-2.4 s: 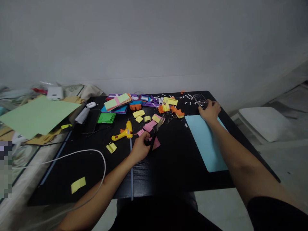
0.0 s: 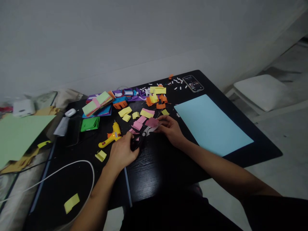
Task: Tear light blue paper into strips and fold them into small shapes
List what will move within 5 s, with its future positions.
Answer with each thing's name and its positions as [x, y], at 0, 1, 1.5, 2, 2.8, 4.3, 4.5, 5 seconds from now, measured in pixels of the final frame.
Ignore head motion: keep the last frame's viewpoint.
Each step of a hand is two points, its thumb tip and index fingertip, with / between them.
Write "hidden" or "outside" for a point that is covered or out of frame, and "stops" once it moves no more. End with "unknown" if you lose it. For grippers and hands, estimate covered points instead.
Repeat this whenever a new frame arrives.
black-handled scissors: [143, 135] [142, 134] [140, 132] [141, 128] [147, 136] stops
folded pink paper piece: [153, 123] [151, 123] [155, 124] [149, 130] [149, 141] [147, 140] [148, 141] [149, 136]
left hand: [137, 145]/[133, 140] [137, 145]/[133, 142] [138, 142]/[130, 145] [138, 139]/[133, 140] [142, 143]/[141, 140] [142, 142]/[146, 139] [142, 142]/[148, 141] [134, 135]/[136, 132]
right hand: [155, 125]/[158, 120] [155, 125]/[158, 121] [155, 124]/[158, 121] [153, 131]/[151, 126] [147, 143]/[148, 137] [149, 137]/[147, 135] [147, 143]/[147, 134] [148, 137]/[150, 132]

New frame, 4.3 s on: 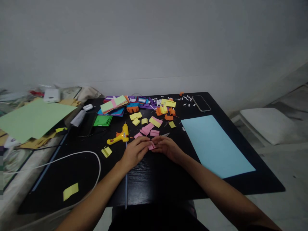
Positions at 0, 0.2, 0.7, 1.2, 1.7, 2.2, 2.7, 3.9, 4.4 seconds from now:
yellow hot glue gun: [122, 136] [122, 136] [122, 136] [124, 134] [132, 131] [145, 143] [145, 142] [143, 142] [141, 138]
folded pink paper piece: [152, 146] [152, 147] [155, 142] [158, 137] [157, 136] [160, 134] [160, 134] [162, 131] [155, 142]
left hand: [148, 146]/[152, 145] [147, 146]/[153, 146] [142, 138]/[144, 136] [122, 137]/[121, 133] [133, 136]/[131, 131] [147, 146]/[147, 143] [147, 146]/[147, 142] [144, 146]/[144, 142] [147, 141]/[145, 140]
right hand: [156, 143]/[153, 141] [153, 148]/[153, 140] [155, 143]/[157, 139] [157, 139]/[159, 137] [158, 138]/[160, 135] [159, 136]/[160, 133] [158, 136]/[159, 134] [165, 128]/[162, 131] [154, 145]/[157, 137]

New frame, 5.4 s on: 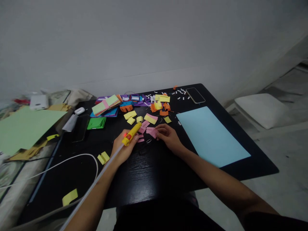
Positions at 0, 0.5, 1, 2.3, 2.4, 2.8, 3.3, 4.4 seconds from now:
yellow hot glue gun: [130, 135] [140, 143] [139, 143] [119, 132] [120, 133] [117, 135] stops
folded pink paper piece: [153, 132] [154, 134] [155, 133] [154, 135] [152, 135] [149, 141] [149, 145] [145, 141]
left hand: [137, 136]/[135, 134] [144, 144]/[139, 147] [144, 144]/[139, 146] [116, 138]/[116, 133] [115, 138]/[116, 133] [143, 141]/[142, 138] [149, 143]/[147, 147] [144, 140]/[142, 136]
right hand: [154, 134]/[156, 130] [155, 134]/[156, 133] [157, 132]/[158, 131] [156, 134]/[154, 130] [154, 135]/[154, 132] [151, 141]/[154, 131] [148, 143]/[150, 145] [152, 136]/[153, 136]

